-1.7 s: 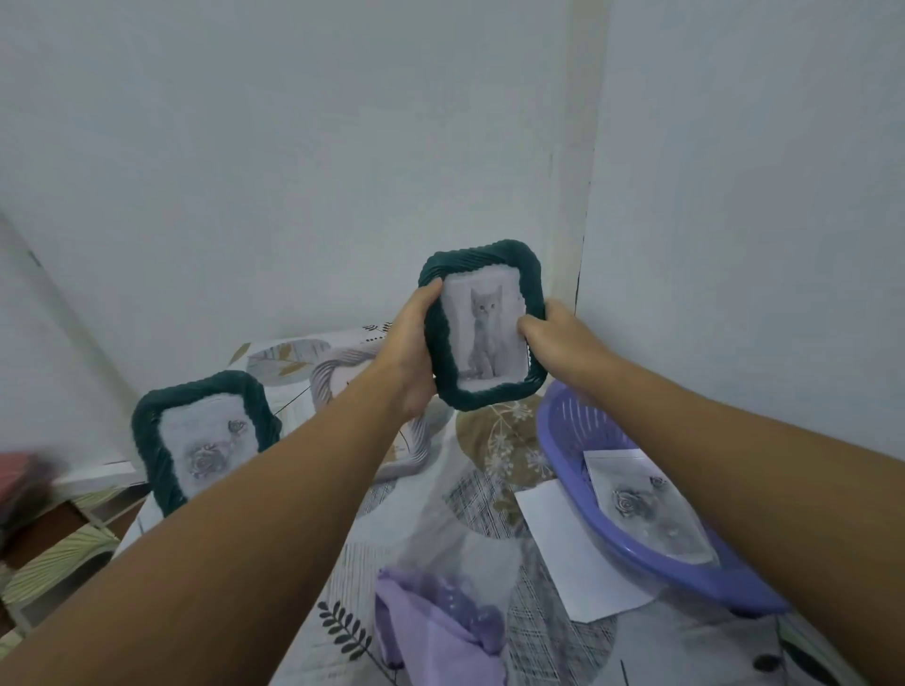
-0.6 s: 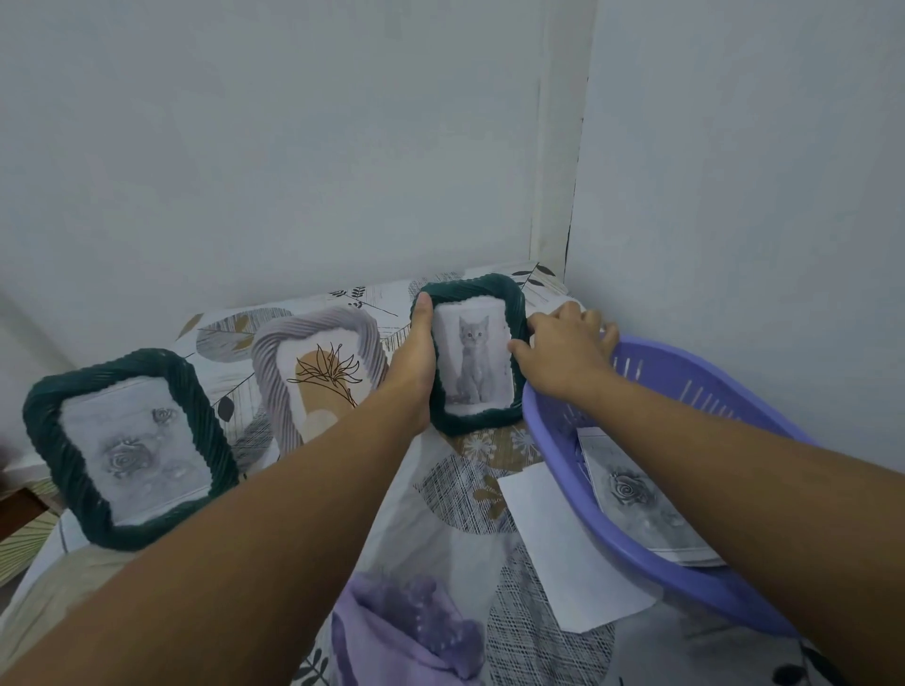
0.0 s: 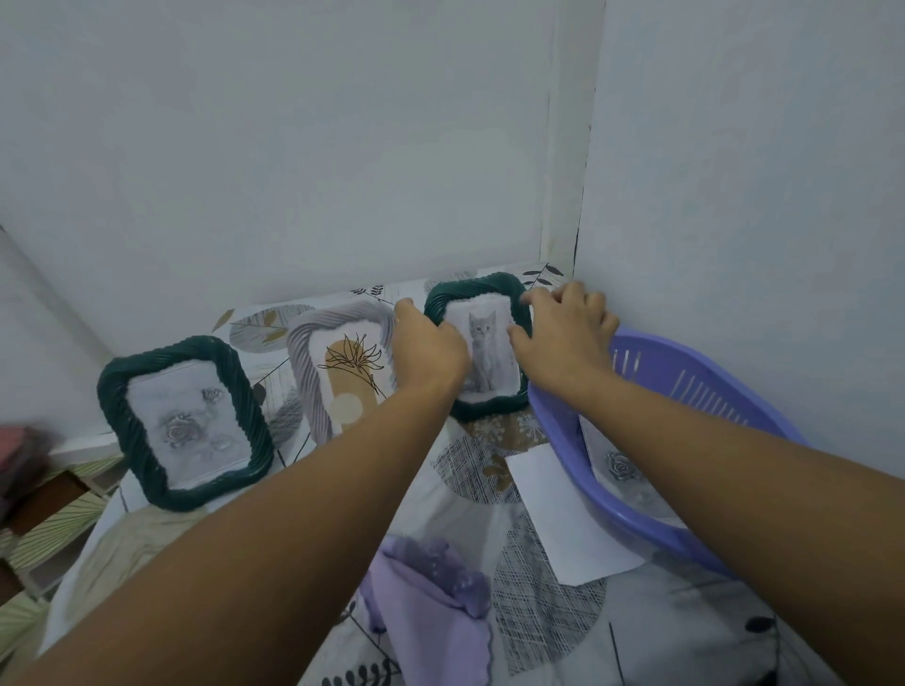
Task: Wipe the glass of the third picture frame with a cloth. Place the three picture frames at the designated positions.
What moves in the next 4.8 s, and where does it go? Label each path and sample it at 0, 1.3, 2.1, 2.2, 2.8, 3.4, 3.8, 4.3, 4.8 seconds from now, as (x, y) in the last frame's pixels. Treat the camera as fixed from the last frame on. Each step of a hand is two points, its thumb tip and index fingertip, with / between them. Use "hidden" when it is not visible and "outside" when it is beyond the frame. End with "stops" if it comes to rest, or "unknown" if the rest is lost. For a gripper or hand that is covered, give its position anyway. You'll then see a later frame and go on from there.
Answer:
green picture frame with cat photo: (482, 347) (457, 374) stops
lavender cloth: (430, 610) (316, 555) (262, 551) (254, 552) (246, 559) (258, 564) (244, 451) (296, 620) (315, 610)
left hand: (436, 320)/(408, 299) (234, 554)/(223, 552) (96, 515)/(115, 480) (84, 520)/(102, 482) (193, 527)/(207, 455) (141, 456)/(178, 489) (27, 346)/(56, 378) (110, 671)/outside (159, 628)/(146, 655)
right hand: (512, 320)/(526, 302) (346, 550)/(346, 546) (256, 530)/(274, 532) (278, 523)/(287, 524) (205, 564)/(233, 485) (250, 551)/(313, 551) (370, 366)/(336, 354) (405, 561)/(378, 576) (407, 533)/(417, 559)

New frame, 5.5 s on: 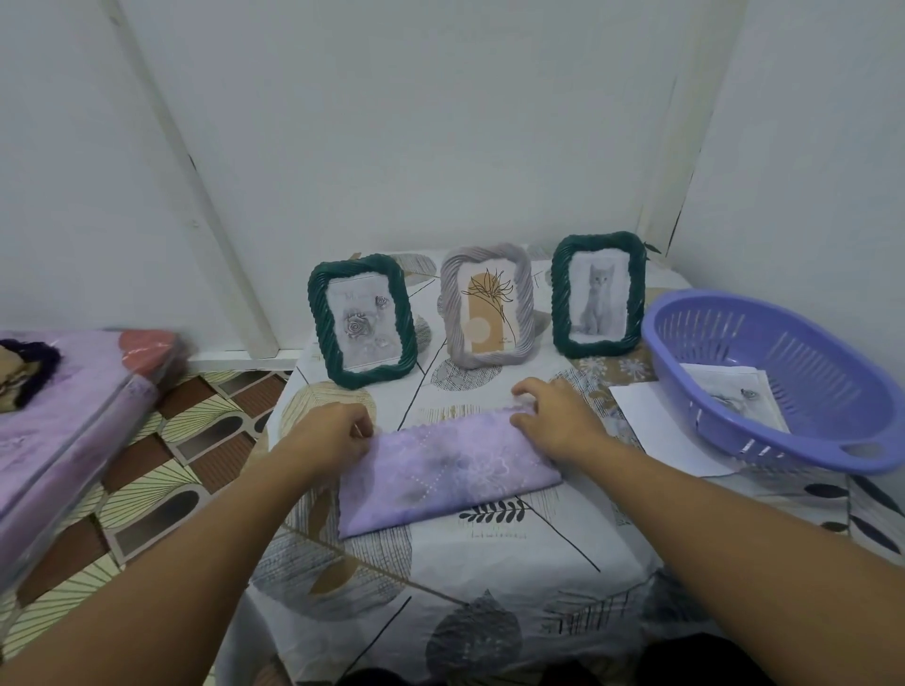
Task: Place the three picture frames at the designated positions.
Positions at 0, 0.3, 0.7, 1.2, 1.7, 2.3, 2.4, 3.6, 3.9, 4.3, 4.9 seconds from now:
lavender cloth: (447, 470) (447, 471) (439, 402) (437, 430) (422, 430) (448, 456) (442, 456) (421, 444) (430, 453) (415, 453) (413, 449)
left hand: (366, 439)/(368, 436) (371, 448)/(361, 447) (347, 369)/(342, 371) (411, 456)/(405, 416) (490, 440)/(479, 444) (444, 467)/(430, 480) (427, 467)/(414, 482) (452, 485)/(441, 485) (429, 480)/(412, 488) (383, 429)/(385, 435) (396, 442)/(376, 433)
right hand: (512, 414)/(511, 404) (517, 416)/(514, 413) (528, 359)/(521, 354) (510, 439)/(502, 434) (516, 440)/(502, 403) (517, 454)/(519, 457) (502, 439)/(509, 452) (464, 453)/(460, 441) (484, 483)/(463, 462) (450, 436)/(479, 452) (438, 425)/(458, 421)

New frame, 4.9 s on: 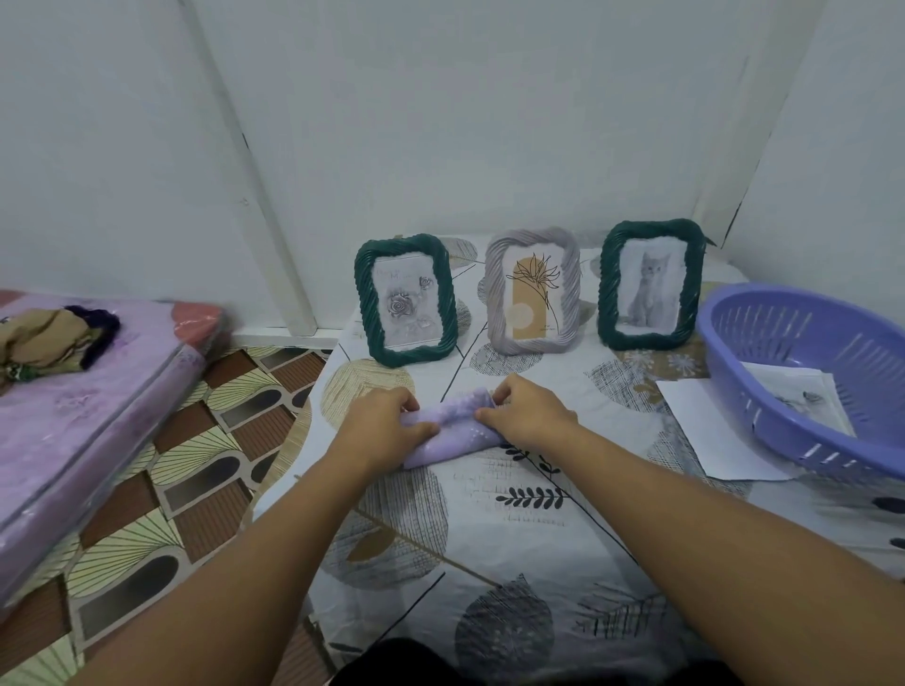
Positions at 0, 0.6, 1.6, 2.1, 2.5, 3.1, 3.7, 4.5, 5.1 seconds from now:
lavender cloth: (451, 430) (417, 405) (370, 427) (347, 438) stops
purple plastic basket: (820, 382) (820, 382) (820, 382) (820, 382) (803, 372) (813, 374) (829, 373) outside outside
stack of white paper prints: (715, 433) (715, 433) (715, 433) (715, 433) (715, 433) (729, 442) (736, 441) (820, 284) (825, 325)
left hand: (435, 422)/(415, 411) (405, 403)/(383, 406) (406, 389)/(398, 398) (628, 387)/(612, 398) (704, 412)/(691, 411) (732, 428)/(712, 416) (740, 432)/(722, 414) (785, 316)/(775, 320) (803, 293)/(745, 278)
right hand: (477, 408)/(497, 406) (446, 371)/(467, 362) (458, 381)/(465, 371) (737, 360)/(752, 337) (795, 434)/(796, 440) (798, 439)/(797, 443) (787, 432)/(785, 438) (831, 272)/(766, 308) (841, 334)/(823, 324)

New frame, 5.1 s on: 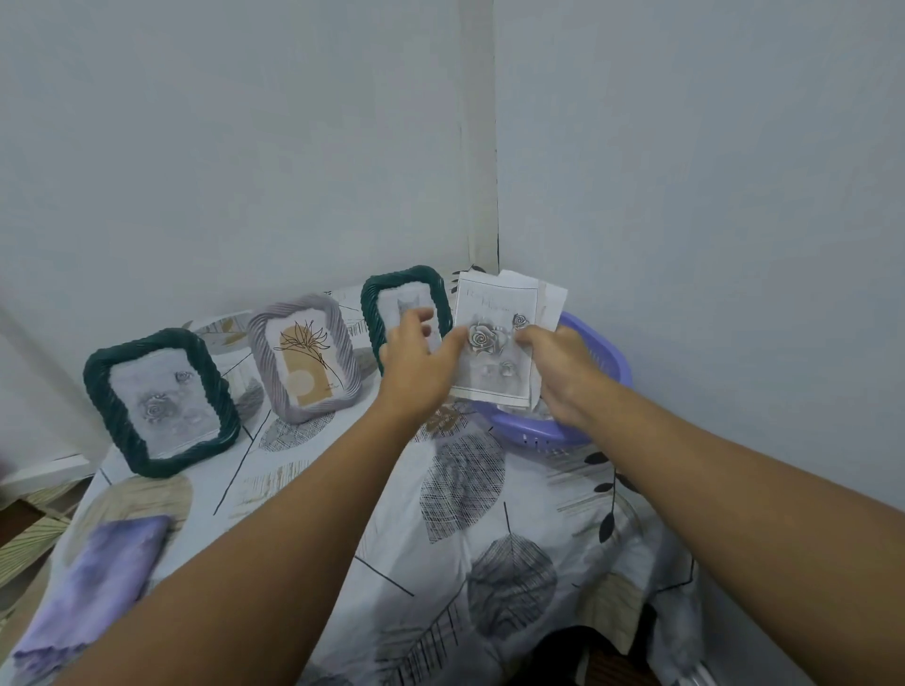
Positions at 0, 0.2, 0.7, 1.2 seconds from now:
purple plastic basket: (552, 382) (552, 382) (534, 377) (536, 373)
stack of white paper prints: (501, 339) (489, 349) (528, 344) (524, 390)
left hand: (468, 322)/(441, 315) (476, 330)/(473, 327) (459, 351)/(438, 351) (462, 372)/(451, 383)
right hand: (516, 342)/(505, 337) (493, 345)/(485, 334) (553, 339)/(544, 331) (549, 377)/(552, 375)

